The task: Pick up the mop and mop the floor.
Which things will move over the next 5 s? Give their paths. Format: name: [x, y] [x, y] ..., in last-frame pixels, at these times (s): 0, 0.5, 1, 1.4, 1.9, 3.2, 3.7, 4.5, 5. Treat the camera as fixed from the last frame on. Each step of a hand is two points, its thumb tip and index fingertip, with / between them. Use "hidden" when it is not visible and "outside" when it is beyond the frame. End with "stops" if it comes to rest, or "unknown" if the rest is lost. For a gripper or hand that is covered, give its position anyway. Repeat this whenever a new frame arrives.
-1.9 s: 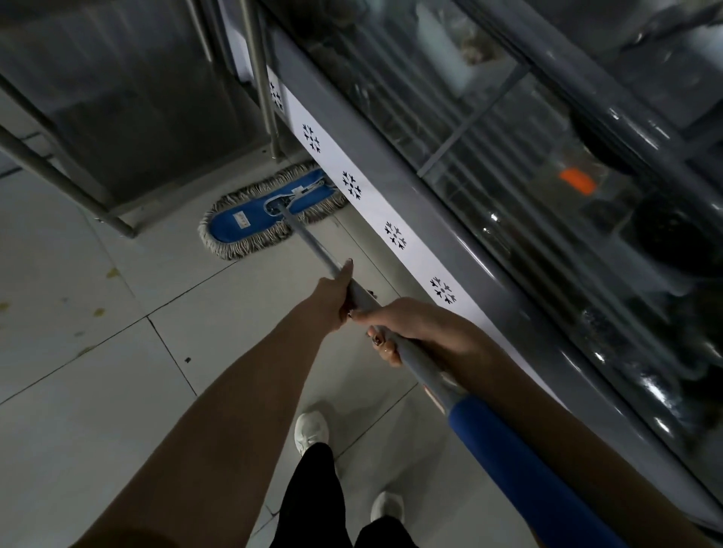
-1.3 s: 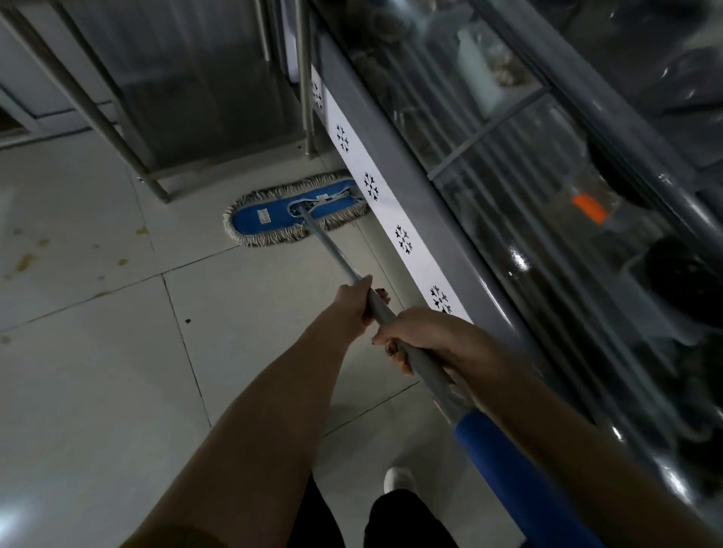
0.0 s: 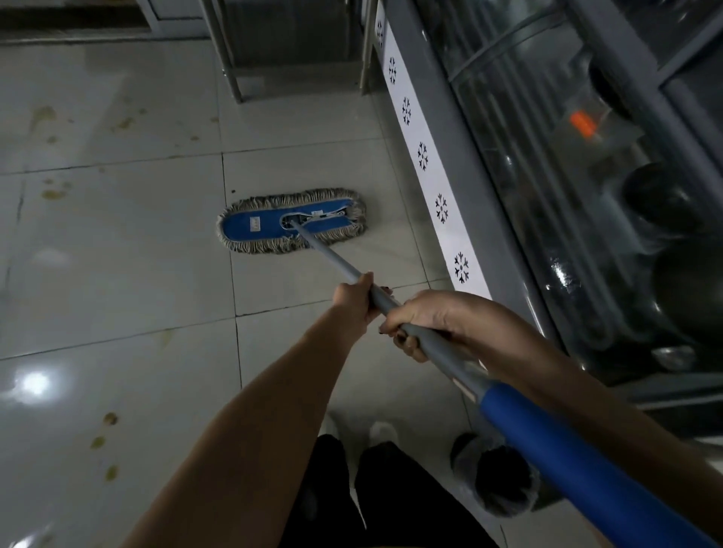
blue flat mop with gray pole: [350, 272] [404, 379] [406, 369] [371, 320] [275, 221] [174, 16] outside outside outside
left hand: [373, 275]/[375, 287] [416, 364]/[424, 378] [419, 355]/[429, 369] [388, 309]/[393, 322] [303, 222]/[308, 231] [199, 26]/[203, 30] outside outside outside
right hand: [381, 336]/[391, 337] [459, 459]/[477, 463] [451, 434]/[474, 440] [417, 376]/[434, 378] [294, 256]/[311, 257] [196, 37]/[208, 26] outside outside outside

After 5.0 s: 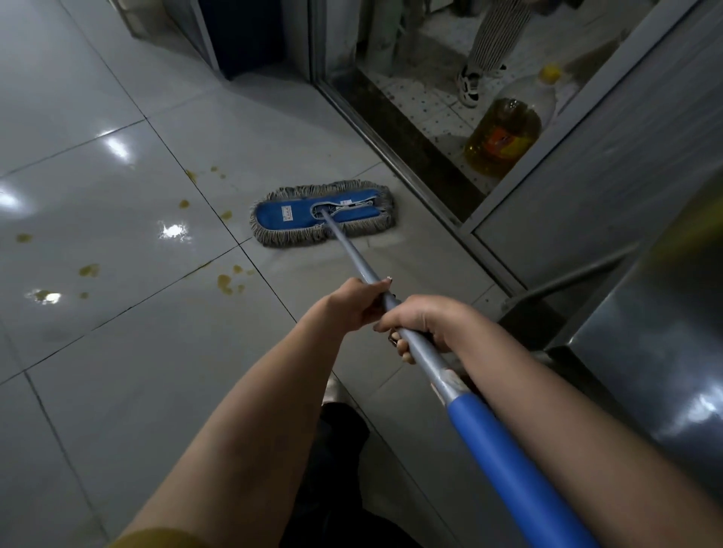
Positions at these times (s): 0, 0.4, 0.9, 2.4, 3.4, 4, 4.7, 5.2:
blue flat mop with gray pole: [366, 273] [369, 192] [398, 213] outside outside [370, 497] [244, 286] [195, 152]
left hand: [392, 281]/[389, 296] [390, 207]/[386, 218] [416, 238]/[417, 241] outside outside [397, 462]/[398, 493] [279, 278]/[284, 297] [225, 157]/[231, 170]
right hand: [378, 331]/[385, 333] [380, 235]/[391, 238] [425, 269]/[431, 266] outside outside outside [263, 327]/[275, 335] [212, 182]/[219, 178]

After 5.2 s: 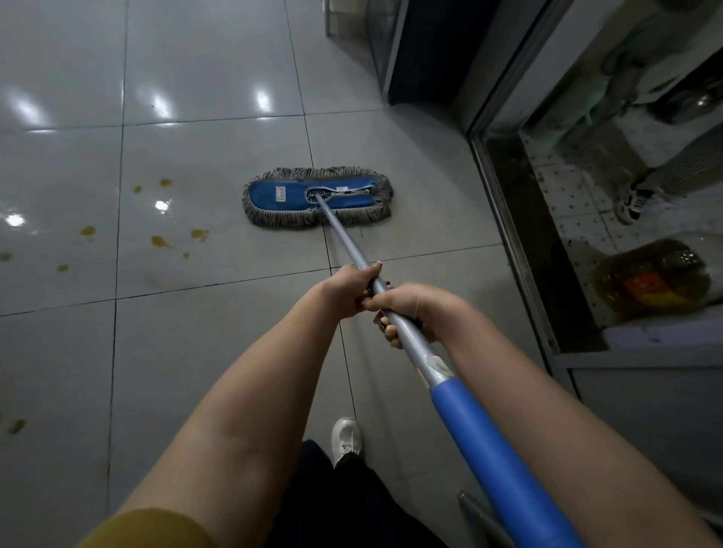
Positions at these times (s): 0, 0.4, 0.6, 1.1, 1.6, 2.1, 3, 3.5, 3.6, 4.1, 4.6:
blue flat mop with gray pole: [359, 260] [340, 156] [323, 106] [334, 62] [403, 83] [434, 94] [521, 95] [549, 120] [556, 122] [582, 134] [532, 132]
left hand: [381, 264]/[382, 283] [364, 167]/[362, 181] [345, 119]/[345, 131] [361, 84]/[358, 91] [417, 99]/[418, 110] [446, 110]/[446, 115] [502, 111]/[512, 110] [524, 130]/[537, 129] [524, 133]/[539, 132] [540, 143]/[560, 141] [502, 135]/[516, 137]
right hand: [365, 307]/[375, 312] [350, 191]/[357, 193] [332, 137]/[338, 137] [341, 73]/[357, 85] [433, 115]/[438, 105] [471, 120]/[483, 111] [597, 112]/[611, 97] [636, 130]/[643, 123] [639, 132]/[650, 122] [663, 126]/[674, 117] [605, 123]/[613, 115]

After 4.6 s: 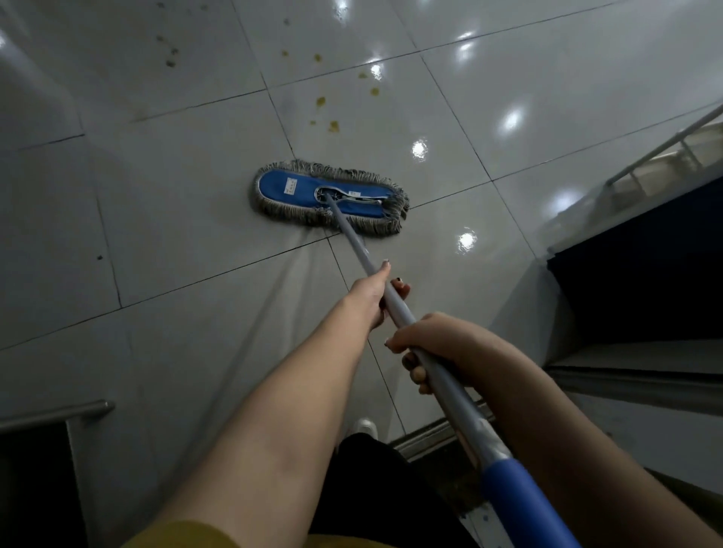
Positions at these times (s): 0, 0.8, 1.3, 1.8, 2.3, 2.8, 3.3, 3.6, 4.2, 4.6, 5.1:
blue flat mop with gray pole: [369, 266] [320, 95] [331, 22] outside outside outside outside outside outside outside [454, 5]
left hand: [392, 261]/[394, 279] [354, 124]/[352, 124] [359, 54]/[359, 52] outside outside outside outside outside outside outside [462, 42]/[468, 46]
right hand: [390, 349]/[401, 355] [335, 134]/[340, 128] [345, 50]/[351, 46] outside outside outside outside outside outside outside [483, 13]/[500, 12]

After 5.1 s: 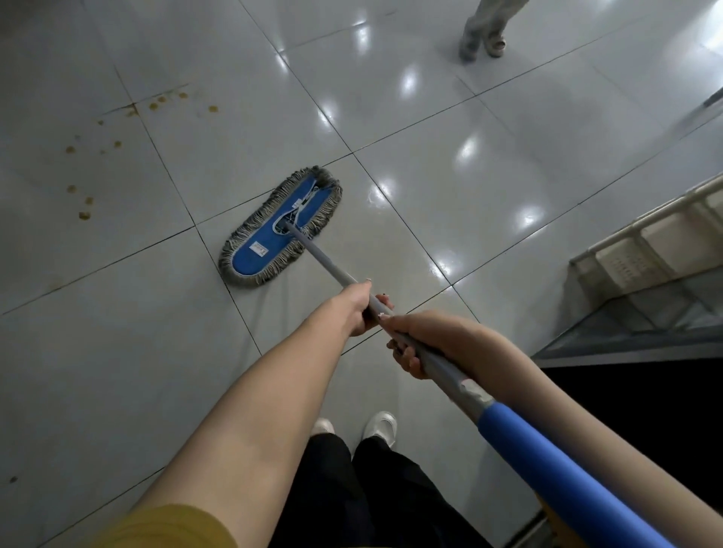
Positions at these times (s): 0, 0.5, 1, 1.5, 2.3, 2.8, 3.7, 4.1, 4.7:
blue flat mop with gray pole: [346, 280] [299, 324] [314, 396] [296, 397] [211, 237] [199, 121] outside outside outside
left hand: [371, 282]/[378, 297] [330, 323]/[335, 342] [347, 379]/[355, 404] [332, 371]/[340, 397] [256, 239]/[265, 256] [235, 132]/[248, 147] [173, 4]/[182, 19] outside outside
right hand: [378, 321]/[396, 345] [310, 404]/[323, 418] [337, 481]/[354, 499] [316, 491]/[325, 506] [215, 283]/[227, 293] [204, 142]/[216, 144] outside outside outside

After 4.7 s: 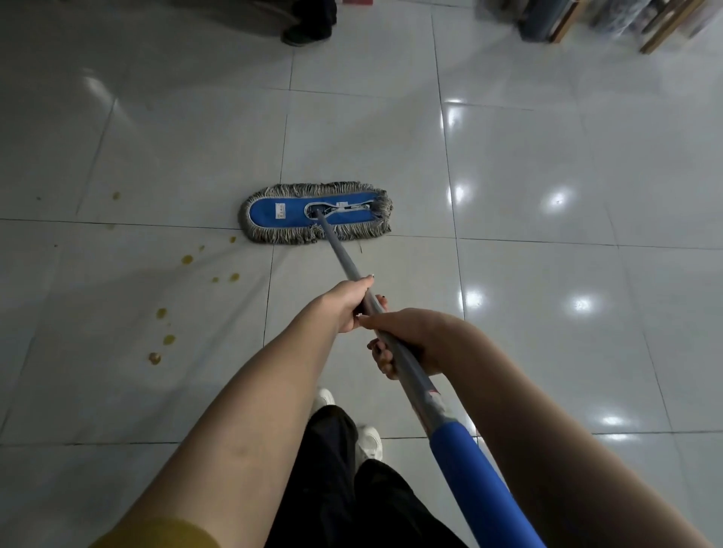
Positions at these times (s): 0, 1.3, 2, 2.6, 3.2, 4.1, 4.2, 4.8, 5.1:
blue flat mop with gray pole: [352, 273] [405, 313] [424, 525] outside outside [330, 436] [307, 415] [177, 255] [108, 199]
left hand: [372, 276]/[373, 292] [420, 309]/[425, 324] [437, 481]/[447, 509] outside outside [354, 406]/[364, 414] [334, 386]/[343, 395] [213, 244]/[224, 258] [144, 195]/[158, 206]
right hand: [355, 324]/[375, 348] [446, 394]/[465, 393] outside outside outside [384, 523]/[405, 527] [356, 496]/[377, 495] [207, 301]/[222, 296] [131, 237]/[143, 230]

